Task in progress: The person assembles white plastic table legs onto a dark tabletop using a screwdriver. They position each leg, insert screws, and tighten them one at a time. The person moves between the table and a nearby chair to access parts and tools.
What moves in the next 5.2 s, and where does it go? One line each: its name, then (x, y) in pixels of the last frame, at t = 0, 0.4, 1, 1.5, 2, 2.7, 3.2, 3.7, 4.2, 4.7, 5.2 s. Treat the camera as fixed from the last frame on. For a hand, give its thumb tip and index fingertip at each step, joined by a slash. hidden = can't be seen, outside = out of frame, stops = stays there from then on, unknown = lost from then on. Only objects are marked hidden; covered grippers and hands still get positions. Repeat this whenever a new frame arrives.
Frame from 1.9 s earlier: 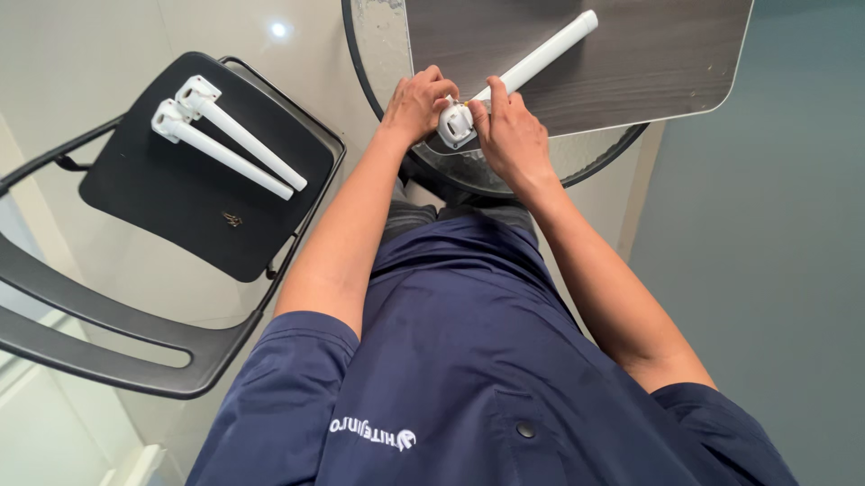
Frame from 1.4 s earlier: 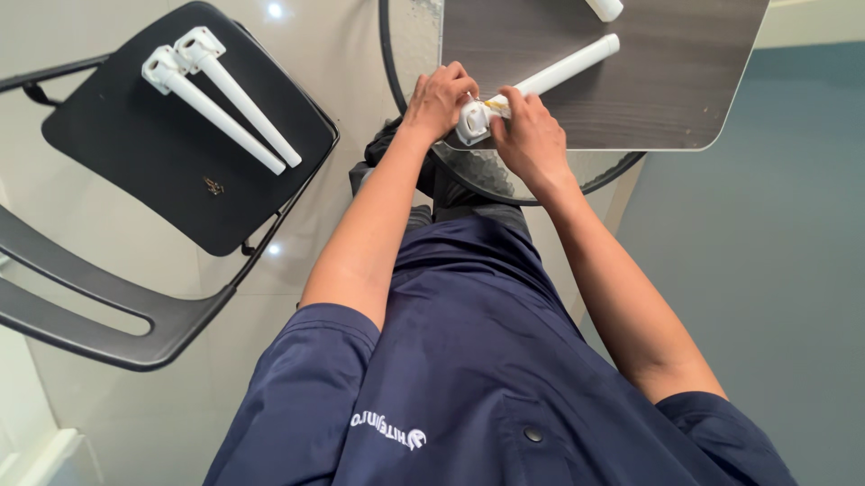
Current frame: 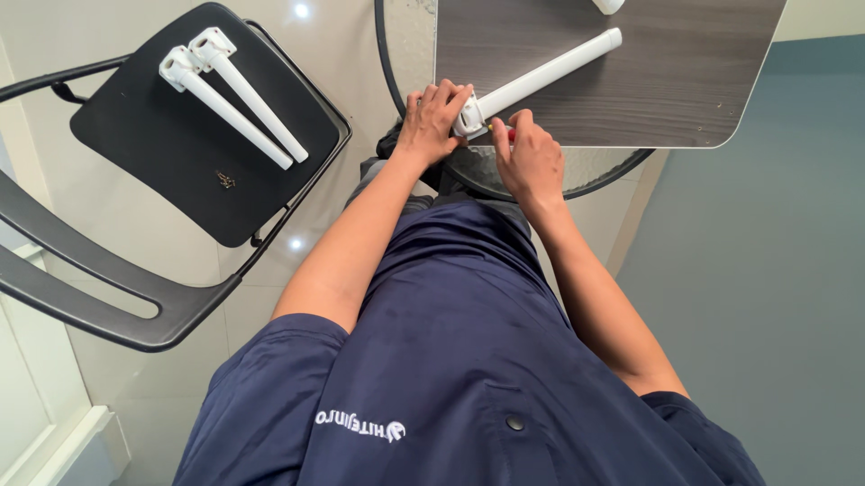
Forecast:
red and yellow screwdriver: (504, 132) (498, 129) (499, 124) (499, 124) (502, 127) (502, 128) (500, 125) (501, 134) (511, 150) (494, 155) (486, 150)
right hand: (500, 125)/(513, 135) (500, 137)/(499, 126) (506, 125)/(501, 104) (504, 120)/(506, 112) (503, 122)/(520, 122) (508, 121)/(518, 101) (507, 116)/(515, 116) (505, 128)/(511, 124) (506, 148)/(512, 140) (490, 154)/(496, 145) (481, 139)/(502, 157)

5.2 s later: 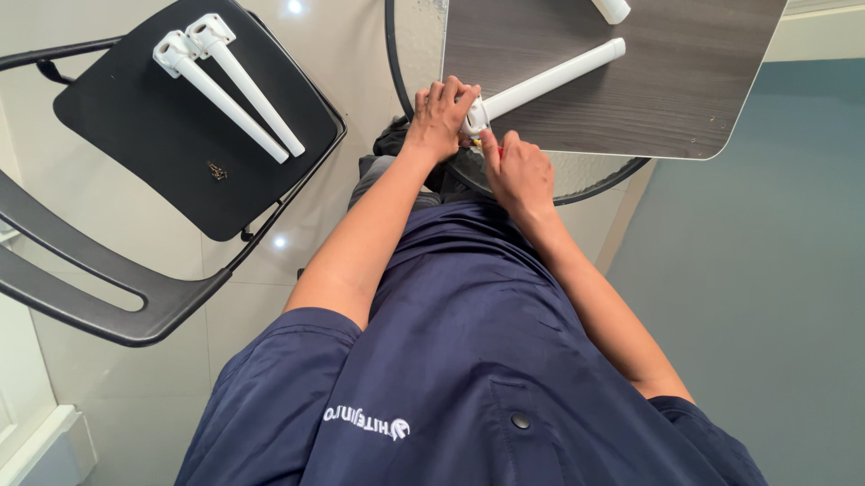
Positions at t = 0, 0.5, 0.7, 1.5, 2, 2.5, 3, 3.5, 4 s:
red and yellow screwdriver: (489, 149) (484, 142) (483, 141) (505, 139) (521, 133) (521, 141) (515, 135) (523, 137) (517, 150)
left hand: (462, 144)/(478, 88) (465, 140)/(481, 86) (467, 140)/(481, 86) (488, 147)/(489, 128) (502, 138)/(516, 109) (509, 138)/(510, 122) (524, 141)/(526, 119) (522, 135)/(516, 123) (503, 140)/(504, 130)
right hand: (485, 137)/(505, 155) (484, 152)/(489, 133) (485, 142)/(494, 131) (506, 147)/(510, 114) (519, 136)/(524, 116) (524, 137)/(528, 123) (535, 132)/(538, 127) (531, 134)/(534, 128) (522, 155)/(513, 141)

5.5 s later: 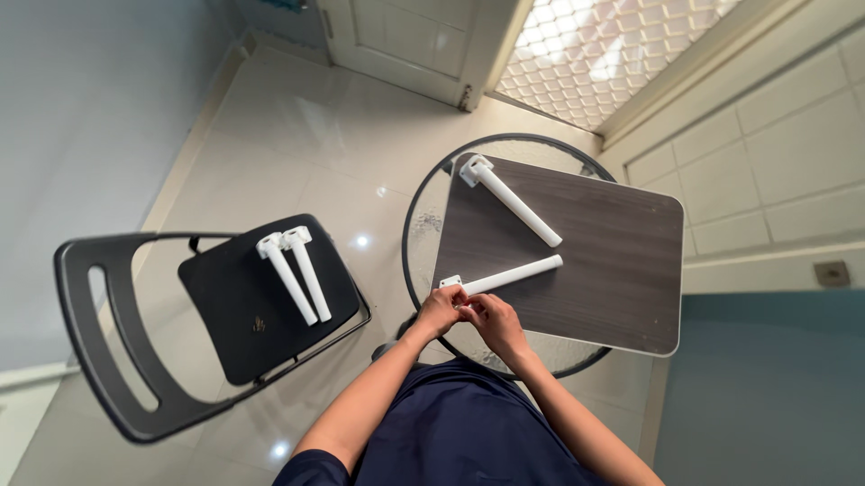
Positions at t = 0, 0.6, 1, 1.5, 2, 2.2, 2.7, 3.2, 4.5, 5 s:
red and yellow screwdriver: (466, 308) (455, 298) (451, 295) (444, 294) (445, 294) (444, 292) (444, 292) (441, 295) (439, 302) (442, 295)
left hand: (471, 315)/(463, 302) (453, 310)/(450, 298) (447, 303)/(456, 289) (436, 301)/(443, 282) (432, 302)/(428, 298) (430, 302)/(429, 296) (433, 302)/(431, 301) (430, 297)/(426, 305) stops
right hand: (464, 310)/(469, 301) (449, 301)/(455, 293) (450, 297)/(449, 281) (453, 300)/(447, 285) (448, 300)/(449, 290) (449, 304)/(445, 287) (450, 300)/(448, 283) (445, 297)/(450, 289) (429, 304)/(434, 291) (433, 300)/(441, 285)

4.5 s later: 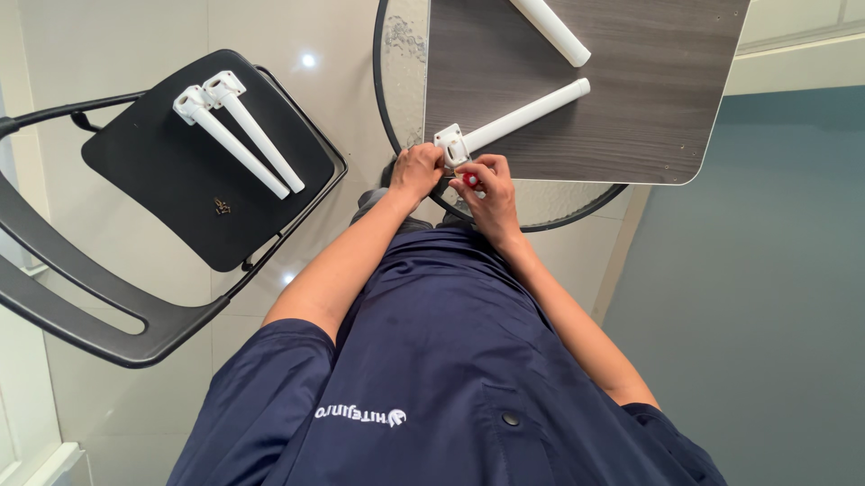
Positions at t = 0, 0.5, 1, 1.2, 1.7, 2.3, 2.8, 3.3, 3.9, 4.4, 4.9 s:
red and yellow screwdriver: (468, 180) (471, 171) (484, 164) (504, 156) (495, 160) (483, 164) (478, 159) (481, 162) (485, 156) (486, 156) (499, 157)
left hand: (443, 168)/(438, 165) (442, 168)/(439, 165) (444, 168)/(438, 164) (444, 168)/(440, 162) (444, 171)/(438, 163) (445, 173)/(436, 164) (454, 171)/(446, 141) stops
right hand: (454, 183)/(461, 167) (459, 178)/(469, 160) (485, 167)/(487, 151) (506, 162)/(512, 146) (497, 163)/(501, 150) (482, 170)/(482, 154) (477, 168)/(480, 146) (478, 168)/(482, 151) (475, 160)/(484, 144) (477, 158)/(484, 140) (498, 160)/(504, 142)

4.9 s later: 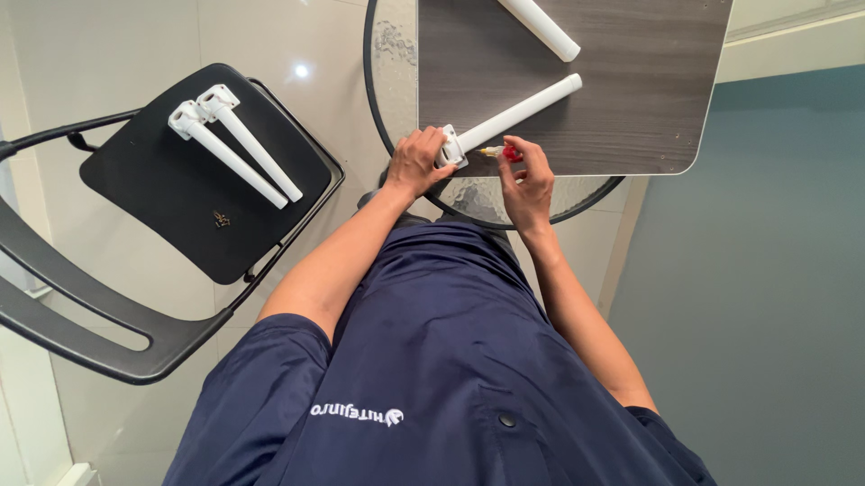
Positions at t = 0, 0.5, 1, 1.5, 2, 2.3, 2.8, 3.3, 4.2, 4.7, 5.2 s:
white plastic table leg: (511, 117) (514, 112) (519, 112) (517, 109) (553, 119) (582, 116) (627, 119) (648, 115) (652, 113) (648, 119) (655, 120)
red and yellow screwdriver: (500, 153) (501, 152) (502, 158) (533, 178) (532, 172) (554, 171) (590, 174) (611, 179) (623, 186) (624, 186) (632, 199)
left hand: (451, 170)/(443, 141) (454, 167)/(446, 142) (457, 164)/(450, 138) (463, 152)/(452, 134) (489, 148)/(480, 146) (507, 147)/(501, 154) (535, 160)/(530, 166) (551, 173)/(550, 174) (581, 178)/(582, 172) (578, 180)/(579, 173) (595, 176)/(591, 171)
right hand: (500, 156)/(505, 138) (500, 158)/(506, 142) (503, 161)/(509, 146) (533, 166)/(538, 156) (516, 158)/(512, 161) (535, 161)/(532, 166) (572, 163)/(572, 164) (592, 171)/(592, 170) (606, 175)/(604, 176) (607, 179)/(606, 178) (613, 191)/(613, 182)

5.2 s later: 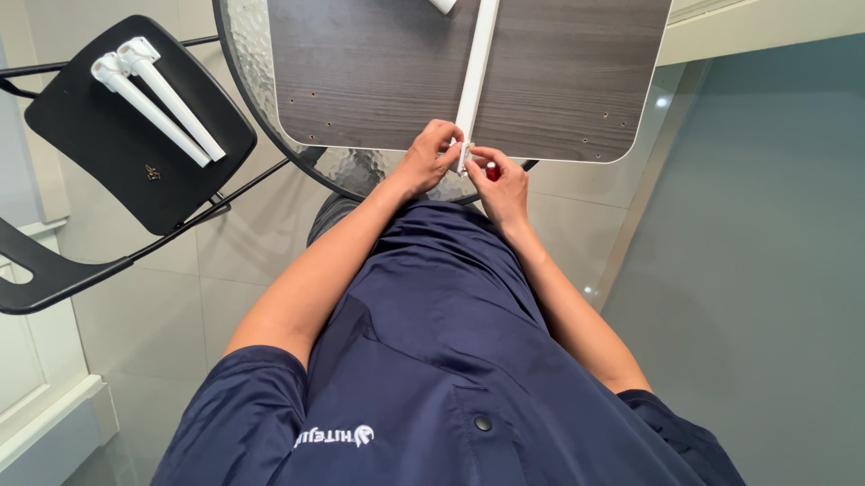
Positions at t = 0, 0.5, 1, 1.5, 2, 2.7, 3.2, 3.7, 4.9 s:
white plastic table leg: (476, 77) (490, 77) (491, 69) (490, 67) (492, 61) (502, 67) (493, 67) (496, 68) (493, 77)
red and yellow screwdriver: (492, 171) (496, 179) (499, 174) (492, 171) (490, 176) (500, 174) (489, 170) (494, 179) (509, 153)
left hand: (462, 145)/(461, 140) (464, 140)/(465, 137) (432, 114)/(427, 114) (458, 158)/(461, 138) (454, 160)/(457, 146) (463, 163)/(465, 155) (426, 119)/(421, 112) (472, 139)/(465, 150) (472, 151)/(457, 155)
right hand: (468, 162)/(472, 152) (478, 167)/(480, 164) (478, 159)/(479, 157) (471, 156)/(473, 155) (470, 160)/(471, 155) (471, 160)/(483, 149) (460, 159)/(476, 144) (472, 164)/(484, 149) (491, 144)/(493, 149)

